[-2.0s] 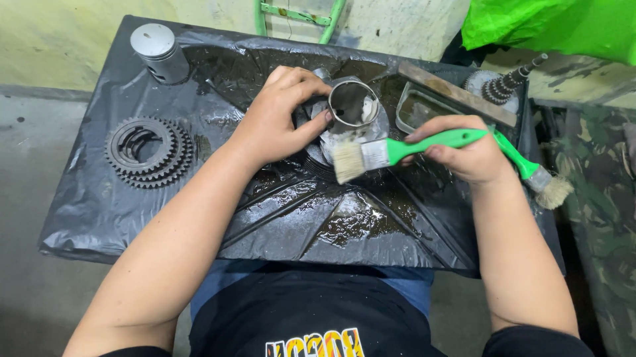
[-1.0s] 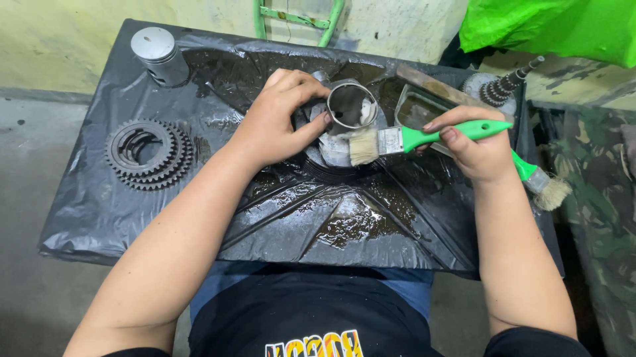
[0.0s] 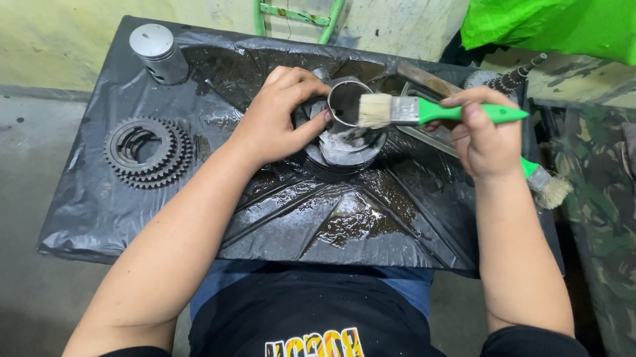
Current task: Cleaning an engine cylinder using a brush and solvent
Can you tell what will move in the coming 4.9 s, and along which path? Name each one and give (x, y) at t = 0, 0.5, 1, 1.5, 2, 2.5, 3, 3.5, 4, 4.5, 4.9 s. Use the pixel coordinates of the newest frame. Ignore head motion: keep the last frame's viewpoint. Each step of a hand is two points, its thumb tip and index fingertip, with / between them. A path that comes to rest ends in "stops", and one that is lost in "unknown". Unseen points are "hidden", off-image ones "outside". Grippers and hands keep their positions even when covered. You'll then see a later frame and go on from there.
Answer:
green-handled paintbrush: (435, 111) (441, 101) (460, 94) (452, 98) (455, 93) (448, 94) (449, 93) (452, 89) (447, 86) (431, 106) (458, 101)
left hand: (329, 114)/(332, 93) (329, 117)/(334, 91) (348, 137)/(354, 82) (353, 139)/(361, 82) (360, 141)/(356, 83) (354, 139)/(373, 77) (363, 140)/(366, 81) (360, 128)/(364, 76) (376, 130)/(349, 79) (351, 128)/(346, 74) (358, 128)/(349, 77)
right hand: (466, 104)/(449, 104) (477, 105)/(457, 95) (498, 81)/(479, 88) (484, 86)/(464, 93) (489, 89)/(475, 87) (478, 89)/(463, 88) (481, 88)/(466, 85) (489, 89)/(474, 84) (470, 102)/(461, 79) (469, 111)/(443, 104) (501, 95)/(472, 99)

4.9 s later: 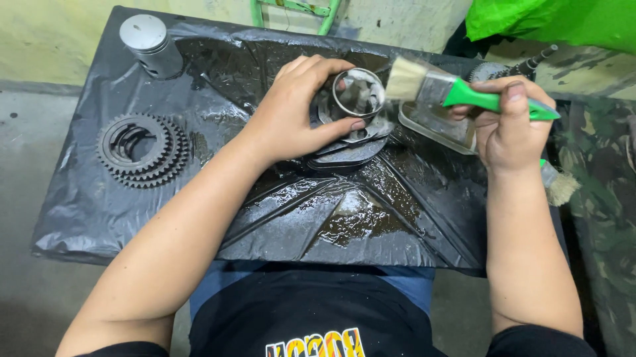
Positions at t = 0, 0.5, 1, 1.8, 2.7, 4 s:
green-handled paintbrush: (465, 95) (450, 86) (432, 102) (451, 98) (457, 110) (464, 85)
right hand: (512, 89)/(480, 93) (475, 111)/(471, 87) (454, 111)/(447, 101) (481, 115)/(464, 95) (518, 105)/(469, 101) (500, 90)/(492, 77)

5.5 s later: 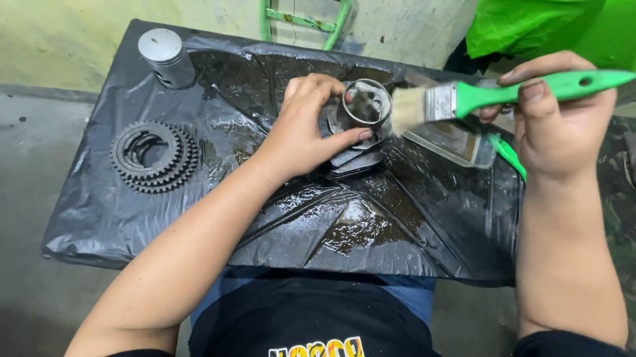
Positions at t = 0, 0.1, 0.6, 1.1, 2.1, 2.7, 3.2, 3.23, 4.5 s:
green-handled paintbrush: (487, 97) (486, 104) (452, 129) (453, 129) (434, 146) (435, 144) (437, 147) (432, 151) (420, 127)
left hand: (367, 136)/(348, 97) (367, 134)/(348, 97) (343, 104)/(349, 101) (346, 105)/(348, 97) (346, 106)/(346, 100) (346, 108)/(344, 101) (341, 102)/(347, 100) (341, 102)/(347, 100) (336, 100)/(347, 100)
right hand: (526, 87)/(512, 81) (524, 82)/(506, 81) (463, 106)/(469, 129) (478, 105)/(476, 122) (428, 151)/(419, 145) (437, 132)/(420, 137) (443, 128)/(421, 139) (438, 137)/(415, 143) (426, 128)/(415, 116)

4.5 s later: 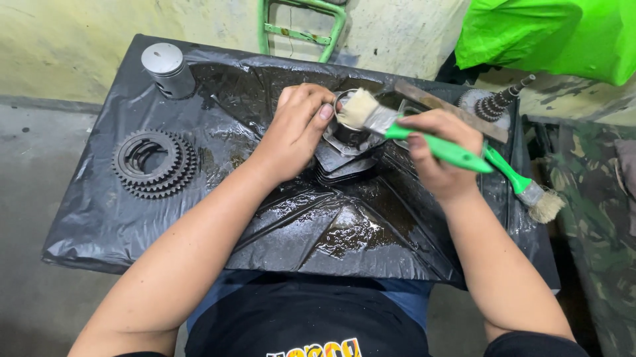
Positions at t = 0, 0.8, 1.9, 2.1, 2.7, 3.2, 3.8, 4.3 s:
green-handled paintbrush: (407, 134) (444, 151) (418, 101) (365, 129) (385, 125) (418, 78) (448, 80) (436, 99)
right hand: (412, 134)/(402, 123) (453, 133)/(435, 146) (408, 103)/(417, 84) (352, 147)/(357, 120) (382, 134)/(372, 120) (436, 56)/(420, 71) (467, 63)/(449, 74) (458, 90)/(443, 89)

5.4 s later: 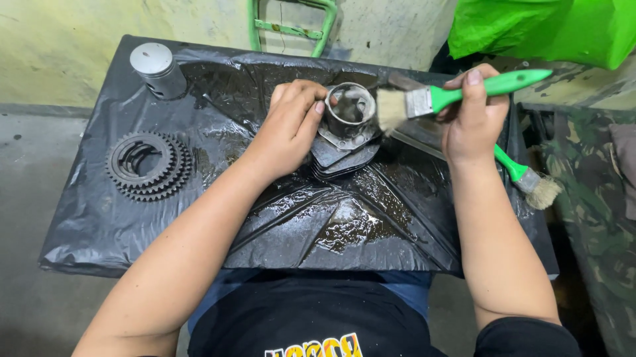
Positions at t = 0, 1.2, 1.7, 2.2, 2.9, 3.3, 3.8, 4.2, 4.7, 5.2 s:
green-handled paintbrush: (452, 96) (420, 170) (388, 181) (418, 159) (412, 162) (427, 144) (378, 156) (422, 158) (437, 140) (410, 153)
right hand: (475, 73)/(460, 87) (404, 171)/(407, 165) (376, 191)/(377, 178) (404, 153)/(413, 159) (402, 152)/(407, 161) (425, 128)/(422, 142) (372, 160)/(374, 153) (425, 147)/(416, 155) (443, 123)/(436, 137) (407, 151)/(403, 152)

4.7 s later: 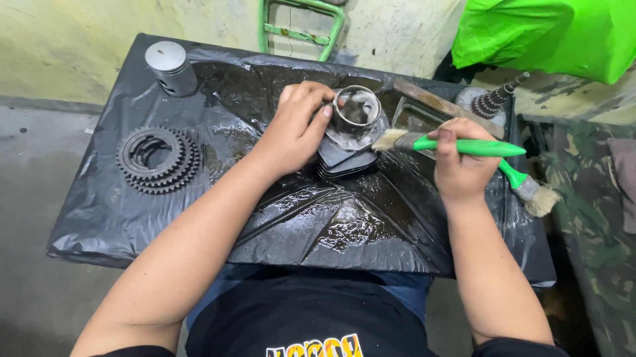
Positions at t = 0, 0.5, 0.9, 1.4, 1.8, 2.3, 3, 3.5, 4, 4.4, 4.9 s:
green-handled paintbrush: (440, 145) (414, 156) (427, 154) (438, 145) (403, 167) (405, 170) (395, 174) (428, 156) (428, 153) (412, 162) (435, 152)
left hand: (329, 110)/(335, 102) (330, 109)/(337, 103) (309, 94)/(331, 93) (308, 91)/(320, 98) (313, 92)/(317, 108) stops
right hand: (447, 128)/(440, 142) (412, 154)/(407, 155) (425, 140)/(422, 151) (437, 124)/(431, 140) (396, 167)/(389, 165) (402, 167)/(394, 167) (390, 175)/(385, 172) (428, 140)/(425, 156) (428, 136)/(422, 150) (408, 153)/(401, 161) (436, 136)/(426, 141)

